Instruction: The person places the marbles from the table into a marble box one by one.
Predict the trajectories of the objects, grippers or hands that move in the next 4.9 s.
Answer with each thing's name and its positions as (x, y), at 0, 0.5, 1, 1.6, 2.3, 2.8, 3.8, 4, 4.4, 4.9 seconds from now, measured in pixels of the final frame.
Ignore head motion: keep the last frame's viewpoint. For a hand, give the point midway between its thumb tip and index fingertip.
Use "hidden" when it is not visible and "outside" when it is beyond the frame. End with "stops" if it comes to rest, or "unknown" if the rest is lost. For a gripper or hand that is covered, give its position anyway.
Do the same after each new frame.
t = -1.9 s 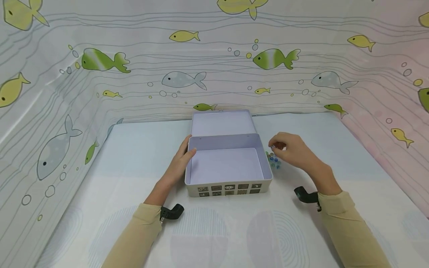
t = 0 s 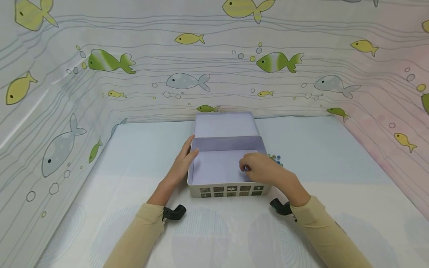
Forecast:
blue glass marble: (245, 169) (244, 181) stops
blue glass marble: (278, 157) (278, 157) (278, 157) hidden hidden hidden (278, 155) (278, 155) (279, 152) (274, 148)
right hand: (242, 173) (240, 172) (241, 169) (249, 159) (263, 147) (272, 150) (275, 157) (275, 157) (275, 153) (269, 150)

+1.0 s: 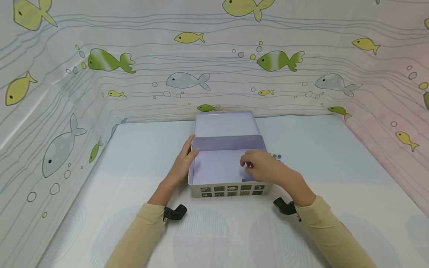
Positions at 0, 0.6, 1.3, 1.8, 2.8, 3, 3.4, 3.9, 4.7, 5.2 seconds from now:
blue glass marble: (279, 156) hidden hidden hidden (279, 154) (279, 154) (280, 152) (275, 147) (254, 155) (246, 163)
right hand: (241, 169) (249, 158) (264, 146) (273, 150) (276, 156) (276, 156) (275, 152) (269, 149) (248, 158) (241, 167)

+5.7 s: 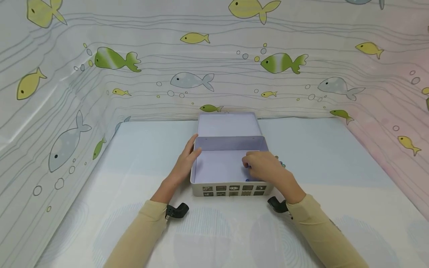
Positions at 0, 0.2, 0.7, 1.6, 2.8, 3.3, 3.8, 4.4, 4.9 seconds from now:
blue glass marble: (249, 166) (249, 167) (253, 178) stops
brown glass marble: hidden hidden hidden hidden (277, 157) (276, 156) (277, 155) (278, 148) (275, 146)
right hand: (245, 170) (244, 170) (242, 163) (258, 149) (276, 153) (273, 156) (274, 156) (273, 149) (270, 148)

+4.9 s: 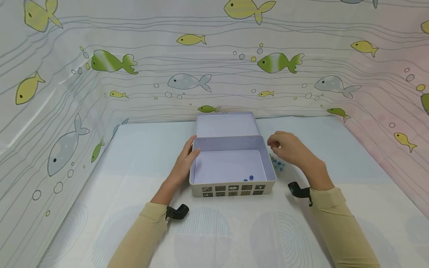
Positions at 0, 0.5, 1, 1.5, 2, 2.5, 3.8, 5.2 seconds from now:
brown glass marble: (272, 145) (266, 146) (256, 150) (247, 159) (243, 164) (245, 166) (243, 174) (243, 174)
right hand: (267, 147) (260, 148) (250, 153) (242, 162) (240, 167) (241, 169) (249, 153) (275, 154)

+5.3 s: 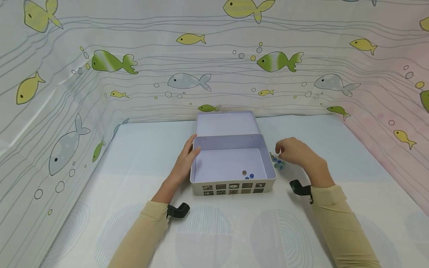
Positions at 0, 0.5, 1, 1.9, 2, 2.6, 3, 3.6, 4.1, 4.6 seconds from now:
teal glass marble: (282, 161) (283, 160) (282, 159) (280, 150) (279, 149) (269, 147) (255, 155) (247, 162) (247, 164) (247, 167)
right hand: (276, 155) (280, 161) (279, 161) (277, 152) (276, 150) (265, 148) (250, 157) (243, 165) (244, 167) (246, 168)

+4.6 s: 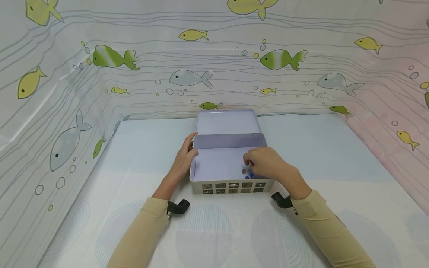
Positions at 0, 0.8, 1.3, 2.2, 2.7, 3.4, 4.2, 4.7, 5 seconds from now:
blue glass marble: (281, 160) (281, 160) (281, 160) (281, 160) (281, 160) (280, 159) (281, 156) (278, 149) (275, 146)
right hand: (247, 166) (251, 153) (259, 147) (274, 150) (278, 157) (278, 158) (278, 156) (275, 150) (272, 147)

